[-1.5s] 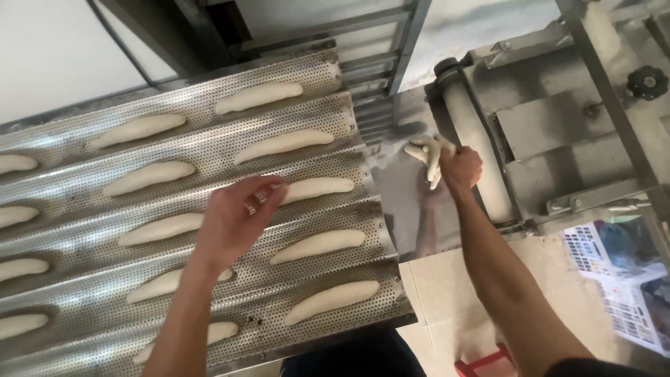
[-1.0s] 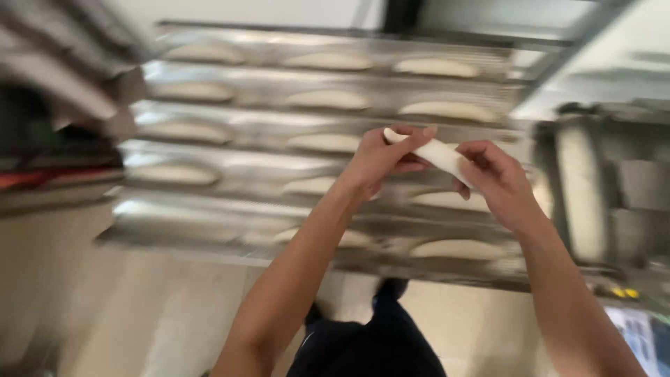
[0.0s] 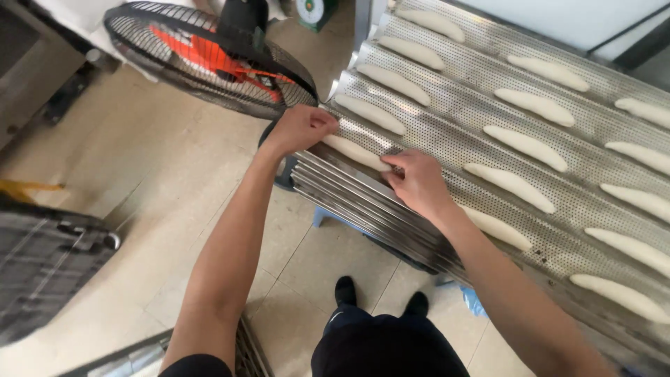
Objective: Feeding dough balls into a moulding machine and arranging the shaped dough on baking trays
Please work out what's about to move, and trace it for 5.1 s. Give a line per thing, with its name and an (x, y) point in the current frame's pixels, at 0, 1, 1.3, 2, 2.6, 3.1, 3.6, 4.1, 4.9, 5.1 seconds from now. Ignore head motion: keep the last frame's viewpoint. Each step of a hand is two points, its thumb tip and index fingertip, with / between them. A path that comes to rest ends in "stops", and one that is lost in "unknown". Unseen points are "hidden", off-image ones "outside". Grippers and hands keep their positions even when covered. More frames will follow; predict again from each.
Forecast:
perforated metal baguette tray: hidden outside outside outside (548, 173) (494, 128) stops
shaped dough log: hidden hidden hidden hidden hidden outside (668, 264) outside outside outside
left hand: (338, 129)/(337, 125) outside outside outside (432, 201)/(412, 210) (445, 110)/(410, 93) outside outside (650, 83)/(640, 77) outside/(669, 62)
right hand: (385, 174)/(382, 159) outside outside outside outside outside (661, 268)/outside outside outside outside

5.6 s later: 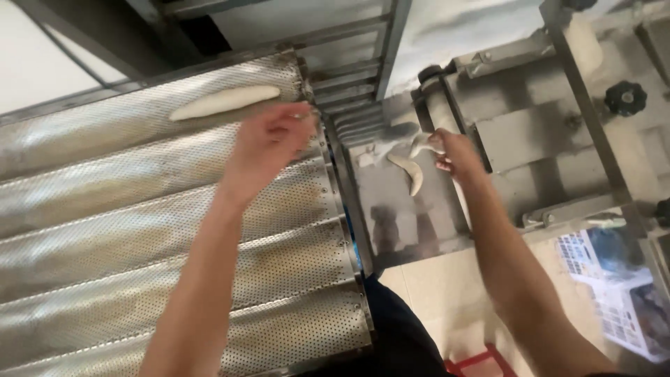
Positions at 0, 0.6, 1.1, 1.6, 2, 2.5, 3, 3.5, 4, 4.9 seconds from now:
shaped dough log: (426, 145) (239, 163) (237, 153) (232, 157) (232, 157) (232, 157) (232, 157) hidden hidden hidden
shaped dough log: (411, 171) (411, 171) (411, 171) (401, 163) (358, 115) (252, 214) (260, 214) hidden hidden hidden
left hand: (315, 120)/(312, 110) (208, 150)/(223, 146) (201, 160)/(185, 153) (266, 148)/(260, 134) (287, 123)/(283, 104) (219, 213)/(220, 204) (229, 211)/(218, 196) outside outside outside
right hand: (432, 137)/(432, 143) (259, 172)/(245, 143) (378, 118)/(377, 114) (405, 168)/(413, 171) (377, 143)/(365, 107) (285, 217)/(268, 196) (344, 219)/(323, 190) outside outside outside

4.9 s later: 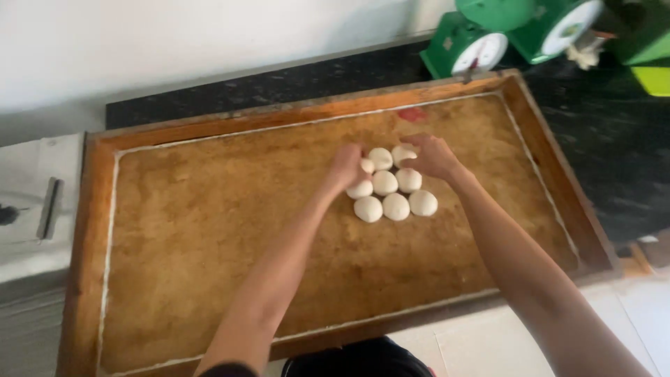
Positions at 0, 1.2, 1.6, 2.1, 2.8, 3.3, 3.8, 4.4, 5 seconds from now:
round dough ball: (380, 158) (80, 171) outside hidden hidden hidden hidden hidden hidden
round dough ball: (404, 155) outside outside outside hidden hidden hidden hidden hidden
round dough ball: (364, 165) outside outside outside outside hidden hidden hidden hidden
round dough ball: (423, 203) (423, 203) (423, 203) (423, 203) (423, 203) (423, 203) (401, 198) (430, 168) outside
round dough ball: (367, 208) (367, 208) (367, 208) (367, 208) (367, 208) (367, 208) (367, 208) (336, 226) outside
round dough ball: (359, 187) (359, 187) (359, 187) (359, 187) (359, 187) (359, 187) (328, 187) (153, 237) outside
left hand: (371, 176)/(365, 158) outside/(9, 201) outside outside outside (246, 192)/(251, 175) (338, 197)/(330, 179) (335, 232)/(336, 216) outside
right hand: (402, 167)/(400, 140) (92, 164)/(89, 150) outside outside outside (239, 135)/(244, 125) (400, 204)/(410, 174) (428, 170)/(425, 147) outside

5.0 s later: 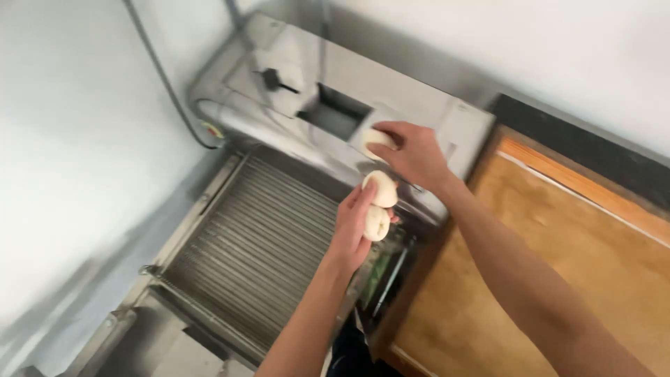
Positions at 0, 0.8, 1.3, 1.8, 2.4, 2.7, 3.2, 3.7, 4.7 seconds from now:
round dough ball: (380, 190) (334, 116) hidden hidden hidden hidden hidden hidden hidden
round dough ball: (375, 222) (335, 166) (332, 100) hidden hidden hidden hidden hidden hidden
left hand: (376, 182)/(388, 181) (306, 158)/(341, 144) (298, 141)/(319, 128) (242, 272)/(271, 250) outside unknown
right hand: (375, 147)/(379, 121) (332, 116)/(330, 93) (338, 116)/(343, 93) (418, 154)/(416, 133) outside outside outside outside outside

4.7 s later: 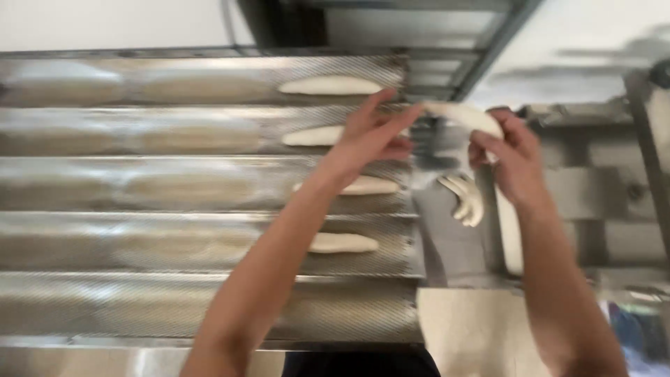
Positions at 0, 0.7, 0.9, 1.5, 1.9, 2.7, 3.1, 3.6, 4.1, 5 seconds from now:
shaped dough log: (468, 118) (213, 85) (199, 83) (200, 89) stops
shaped dough log: hidden hidden hidden (469, 192) (472, 134) (209, 138) (200, 140) stops
shaped dough log: hidden hidden hidden hidden hidden hidden (471, 198) (471, 136) (198, 184) (196, 191)
left hand: (417, 110)/(392, 96) (175, 83)/(173, 80) (157, 63)/(160, 72) (355, 116)/(353, 112) (401, 112)/(391, 100) (168, 118)/(159, 122) (305, 110)/(301, 109) (408, 123)/(388, 111) (178, 174)/(182, 167) (337, 156)/(334, 152)
right hand: (472, 136)/(474, 123) (276, 79)/(267, 58) (473, 98)/(471, 108) (466, 196)/(489, 194) (480, 139)/(481, 126) (379, 104)/(376, 97) (463, 206)/(478, 198) (484, 152)/(477, 136) (208, 198)/(206, 179) (460, 201)/(473, 207)

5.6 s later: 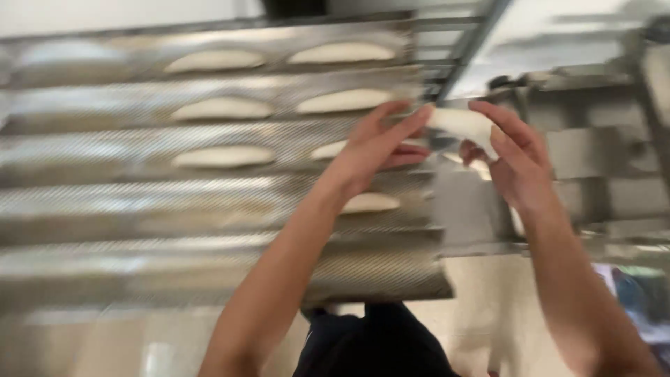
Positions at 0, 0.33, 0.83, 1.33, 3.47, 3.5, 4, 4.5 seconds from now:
shaped dough log: (464, 125) (244, 211) (210, 213) (210, 213) hidden hidden hidden hidden
left hand: (423, 114)/(407, 108) (220, 198)/(226, 189) (172, 197)/(157, 194) (366, 163)/(361, 156) outside outside outside outside
right hand: (483, 134)/(476, 110) (258, 226)/(255, 200) (393, 130)/(391, 120) (465, 173)/(472, 157) outside outside outside outside

